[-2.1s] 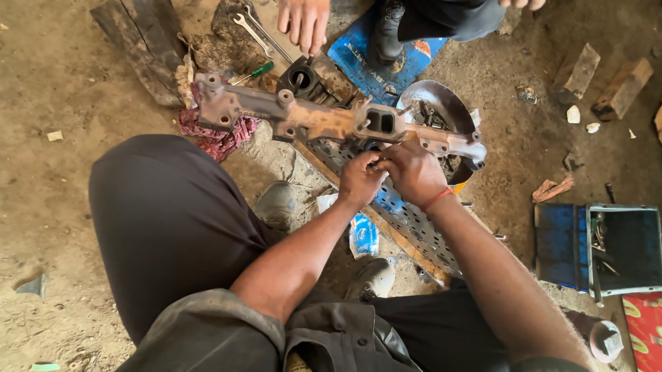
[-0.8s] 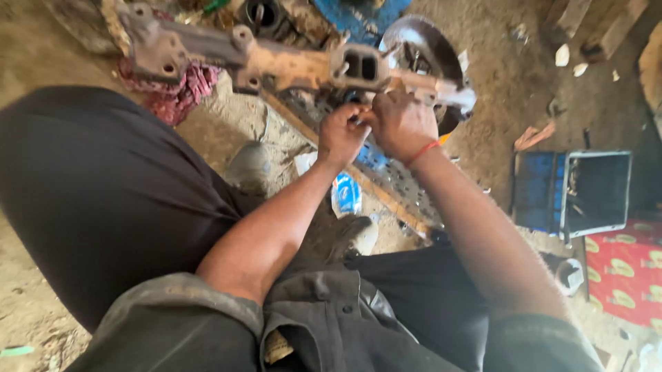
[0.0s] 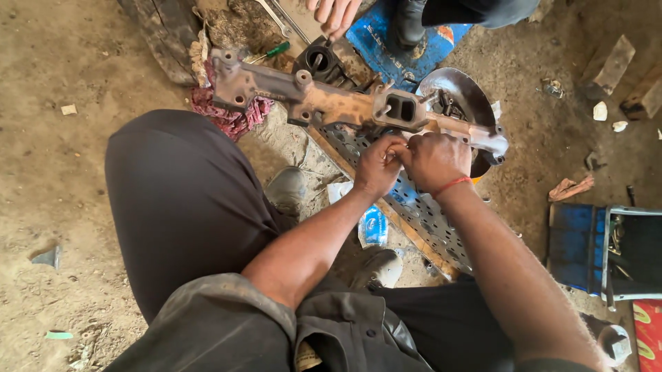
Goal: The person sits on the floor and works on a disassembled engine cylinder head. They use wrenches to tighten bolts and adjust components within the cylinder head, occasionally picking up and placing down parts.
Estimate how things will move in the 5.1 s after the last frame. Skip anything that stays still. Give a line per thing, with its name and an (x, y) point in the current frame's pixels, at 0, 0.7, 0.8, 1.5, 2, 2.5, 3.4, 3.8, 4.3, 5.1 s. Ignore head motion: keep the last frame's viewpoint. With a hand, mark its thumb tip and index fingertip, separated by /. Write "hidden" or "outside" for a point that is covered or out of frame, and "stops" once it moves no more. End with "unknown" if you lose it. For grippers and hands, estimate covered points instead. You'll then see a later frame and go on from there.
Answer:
left hand: (409, 148)/(418, 134) (414, 131)/(422, 130) (409, 126)/(419, 129) (390, 124)/(409, 134) (383, 135)/(387, 143) (405, 162)/(401, 151) (392, 155)/(393, 149) (383, 169)/(388, 153) (390, 161)/(385, 143) (400, 154)/(397, 142)
right hand: (394, 149)/(413, 152) (405, 157)/(409, 149) (400, 154)/(410, 151) (402, 152)/(412, 147) (406, 148)/(417, 153) (458, 211)/(432, 194) (403, 157)/(412, 152) (433, 190)/(435, 193) (412, 164)/(415, 155) (399, 154)/(413, 151)

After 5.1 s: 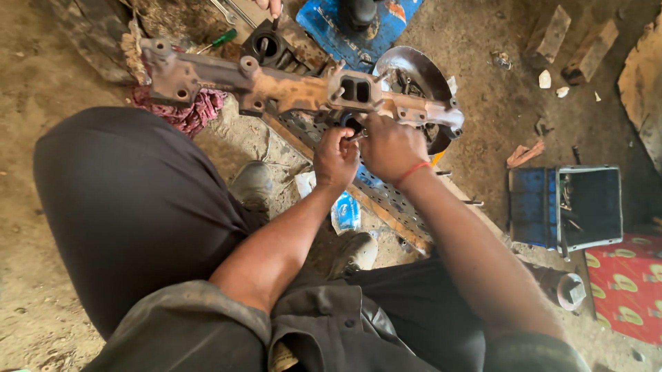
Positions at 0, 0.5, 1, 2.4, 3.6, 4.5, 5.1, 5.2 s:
left hand: (360, 134)/(355, 122) (341, 146)/(330, 153) (353, 146)/(338, 162) (365, 132)/(371, 117) (366, 126)/(367, 114) (371, 130)/(367, 112) (364, 127)/(368, 116) (362, 127)/(368, 115)
right hand: (359, 134)/(373, 131) (358, 132)/(376, 136) (363, 138)/(372, 133) (385, 153)/(380, 150) (369, 136)/(364, 131) (371, 137)/(358, 131) (373, 132)/(365, 129) (372, 132)/(366, 130)

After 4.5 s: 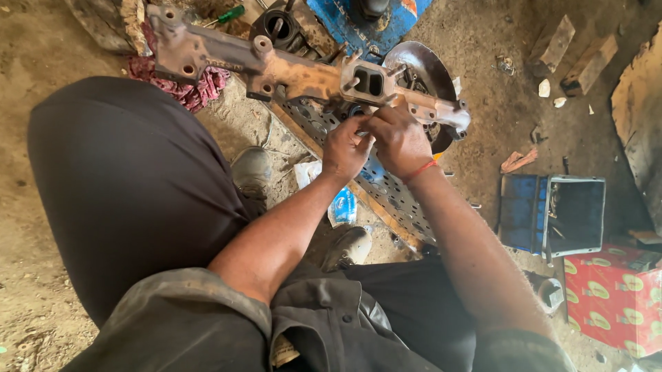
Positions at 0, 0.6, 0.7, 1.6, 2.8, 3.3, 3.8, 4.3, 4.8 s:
left hand: (379, 125)/(377, 106) (372, 121)/(377, 110) (370, 121)/(377, 109) (372, 119)/(381, 110) (371, 123)/(378, 109) (369, 125)/(368, 112) outside outside (168, 12)/(171, 11)
right hand: (378, 132)/(366, 125) (380, 127)/(373, 124) (380, 127)/(374, 124) (370, 127)/(382, 130) (368, 127)/(381, 128) (364, 118)/(375, 128) (402, 238)/(402, 230) (384, 276)/(381, 262) (399, 254)/(397, 240)

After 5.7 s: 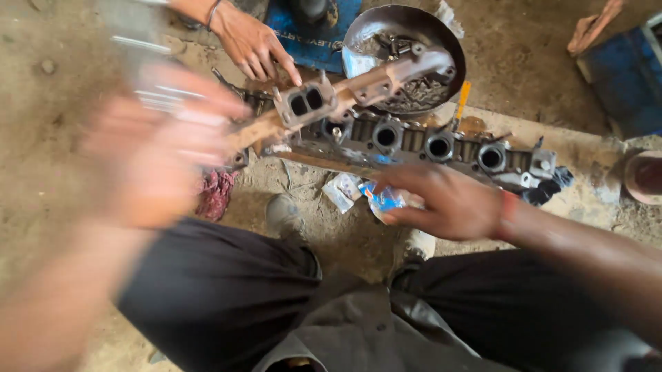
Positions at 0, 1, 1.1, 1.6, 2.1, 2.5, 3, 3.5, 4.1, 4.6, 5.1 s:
rusty exhaust manifold: (290, 114) (290, 114) (290, 114) (290, 114) (290, 114) (290, 114) (289, 113) (304, 108) (305, 103) (308, 86) (250, 70)
silver wrenches: hidden (369, 170) (360, 173) (370, 169) (389, 184) (370, 190) (362, 194) (355, 196) (369, 194) (349, 196) (349, 194)
left hand: (207, 122)/(213, 108) (383, 194)/(399, 199) (378, 193)/(393, 199) (387, 191)/(397, 195) (390, 193)/(400, 198) (315, 144)/(316, 142) (278, 135)/(254, 101) (333, 131)/(319, 61) (311, 122)/(328, 79) (306, 112)/(309, 68) (252, 97)/(256, 15)
right hand: (390, 224)/(380, 196) (389, 221)/(388, 225) (388, 220)/(389, 223) (391, 223)/(392, 215) (395, 221)/(392, 213) (372, 202)/(373, 187) (378, 212)/(369, 197) (362, 203)/(364, 195) (364, 234)/(361, 218) (360, 218)/(358, 202) (345, 210)/(343, 192)

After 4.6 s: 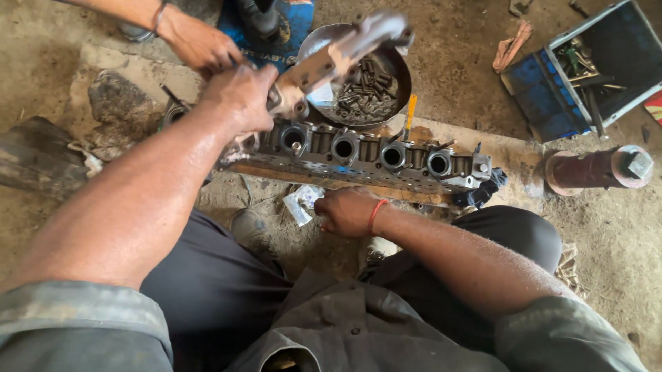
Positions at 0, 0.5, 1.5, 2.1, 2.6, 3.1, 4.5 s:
rusty exhaust manifold: (264, 101) (205, 85) (172, 106) (236, 70) (289, 57) (252, 129) (314, 93)
silver wrenches: (312, 208) (312, 206) hidden hidden hidden hidden (341, 210)
left hand: (264, 126)/(265, 83) (207, 114)/(207, 33) (161, 82)/(64, 7) (246, 62)/(188, 6) (325, 162)/outside (27, 137)/(161, 11) (255, 65)/(276, 81)
right hand: (325, 228)/(321, 213) (310, 222)/(306, 204) (244, 226)/(284, 147) (298, 206)/(342, 143) (343, 220)/(357, 140) (393, 222)/(379, 140) (405, 153)/(402, 98)

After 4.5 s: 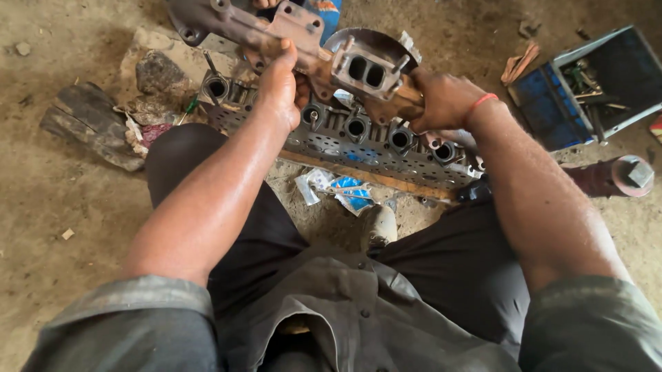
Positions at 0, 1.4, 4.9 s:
rusty exhaust manifold: (336, 72) (324, 99) (322, 91)
left hand: (288, 39)/(304, 58) (279, 74)/(286, 93) (195, 88)/(172, 82)
right hand: (414, 129)/(414, 81) (395, 134)/(395, 97) (467, 102)/(470, 80)

